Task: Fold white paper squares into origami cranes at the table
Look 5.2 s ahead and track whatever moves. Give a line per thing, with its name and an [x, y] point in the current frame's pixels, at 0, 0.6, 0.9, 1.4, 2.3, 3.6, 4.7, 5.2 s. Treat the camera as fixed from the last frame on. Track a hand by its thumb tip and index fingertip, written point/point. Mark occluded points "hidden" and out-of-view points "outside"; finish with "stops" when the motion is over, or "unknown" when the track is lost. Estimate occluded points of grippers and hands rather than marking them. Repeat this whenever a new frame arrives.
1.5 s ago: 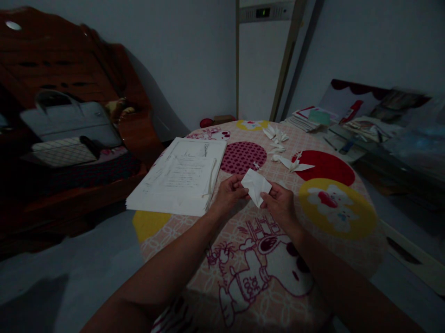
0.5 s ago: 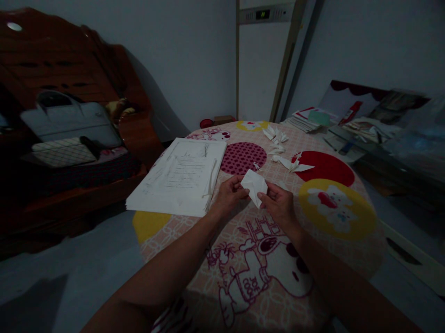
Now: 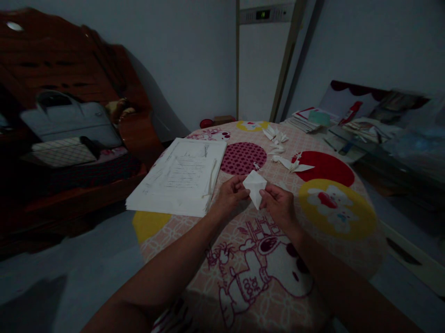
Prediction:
folded white origami paper: [255, 187] [259, 187] [257, 186] [253, 187] [251, 196] [245, 189] [247, 183] [249, 183]
left hand: [254, 192]/[251, 182] [256, 190]/[253, 182] [258, 194]/[254, 184] [258, 193]/[251, 185] [253, 193]/[253, 192] [243, 180]/[240, 188] [243, 179]/[242, 183] [244, 179]/[244, 180]
right hand: [261, 191]/[258, 195] [264, 190]/[264, 199] [263, 191]/[262, 199] [257, 193]/[258, 202] [254, 198]/[257, 207] [251, 203]/[256, 212] [260, 193]/[259, 186] [262, 192]/[256, 193]

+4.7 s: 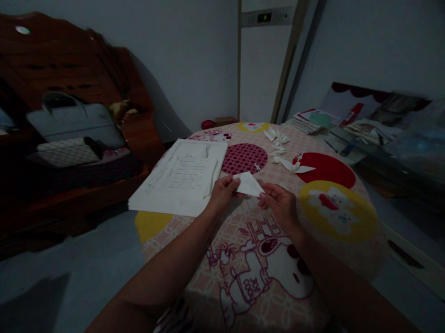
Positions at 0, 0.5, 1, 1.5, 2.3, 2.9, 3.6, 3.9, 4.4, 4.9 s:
folded white origami paper: [248, 184] [250, 184] [252, 184] [251, 184] [251, 187] [252, 185] [250, 185] [251, 185] [250, 188] [255, 190]
left hand: [243, 179]/[243, 184] [245, 180]/[245, 180] [246, 181]/[246, 180] [255, 196]/[254, 181] [253, 193]/[251, 176] [254, 191]/[252, 188] [252, 190]/[252, 185] [254, 189]/[252, 183] [251, 188]/[250, 186] [258, 191]/[256, 191]
right hand: [261, 194]/[259, 186] [263, 192]/[257, 194] [265, 190]/[258, 196] [261, 193]/[258, 186] [257, 198]/[257, 185] [260, 195]/[260, 193] [261, 193]/[261, 191] [261, 192]/[262, 194] [257, 197]/[259, 201] [260, 194]/[262, 201]

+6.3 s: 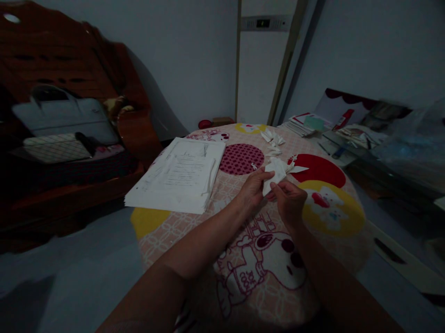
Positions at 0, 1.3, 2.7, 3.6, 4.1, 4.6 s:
right hand: [273, 184]/[272, 193] [285, 178]/[284, 190] [285, 181]/[286, 171] [285, 183]/[280, 174] [282, 183]/[279, 176] [279, 183]/[278, 175]

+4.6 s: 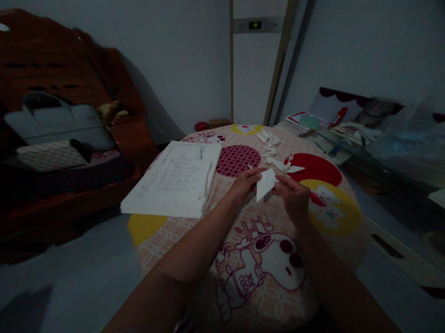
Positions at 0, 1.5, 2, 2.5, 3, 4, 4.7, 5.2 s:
folded white origami paper: [266, 183] [266, 182] [268, 185] [270, 191] [265, 181] [261, 184] [265, 182] [269, 183]
left hand: [264, 177]/[267, 170] [260, 179]/[268, 172] [264, 182]/[268, 175] [268, 185]/[268, 177] [264, 181]/[264, 177] [264, 183]/[265, 179] [263, 182]/[265, 178] [268, 182]/[263, 175]
right hand: [275, 184]/[274, 176] [275, 182]/[274, 178] [275, 183]/[274, 180] [275, 183]/[272, 183] [275, 184]/[272, 180] [271, 186]/[269, 182] [274, 188]/[268, 186] [273, 189]/[272, 189]

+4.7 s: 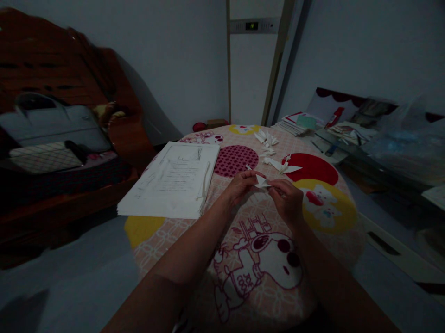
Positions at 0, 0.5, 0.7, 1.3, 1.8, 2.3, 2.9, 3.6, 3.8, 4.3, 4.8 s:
folded white origami paper: [262, 182] [266, 183] [266, 183] [269, 184] [271, 182] [272, 181] [273, 180] [272, 181] [271, 182] [270, 185] [266, 184]
left hand: [261, 183]/[263, 178] [265, 182]/[260, 175] [266, 180]/[261, 180] [267, 183]/[263, 177] [267, 191]/[268, 177] [268, 187]/[267, 177] [267, 183]/[268, 176] [266, 180]/[268, 178] [268, 179]/[267, 181] [269, 180]/[264, 185] [261, 182]/[264, 179]
right hand: [271, 188]/[266, 186] [270, 189]/[269, 189] [270, 189]/[269, 192] [272, 182]/[274, 192] [275, 183]/[276, 190] [274, 183]/[274, 189] [274, 182]/[274, 190] [275, 183]/[275, 182] stops

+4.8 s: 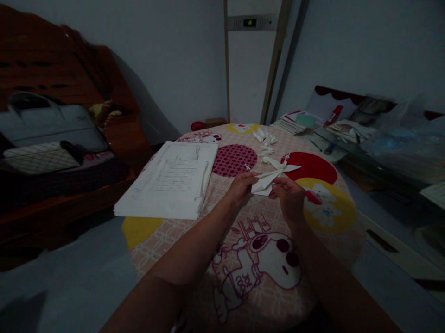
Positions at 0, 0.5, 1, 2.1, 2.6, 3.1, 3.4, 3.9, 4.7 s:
folded white origami paper: [265, 183] [265, 183] [264, 184] [269, 180] [270, 175] [270, 173] [269, 172] [269, 173] [266, 180]
left hand: [260, 182]/[263, 178] [262, 188]/[264, 178] [266, 183]/[263, 183] [265, 180]/[266, 179] [262, 175]/[261, 179] [260, 172]/[260, 177] [260, 174]/[259, 177] stops
right hand: [273, 185]/[273, 182] [273, 185]/[272, 180] [271, 187]/[271, 180] [271, 183]/[271, 179] [280, 179]/[275, 185] [281, 178]/[274, 185] [276, 181]/[271, 187] stops

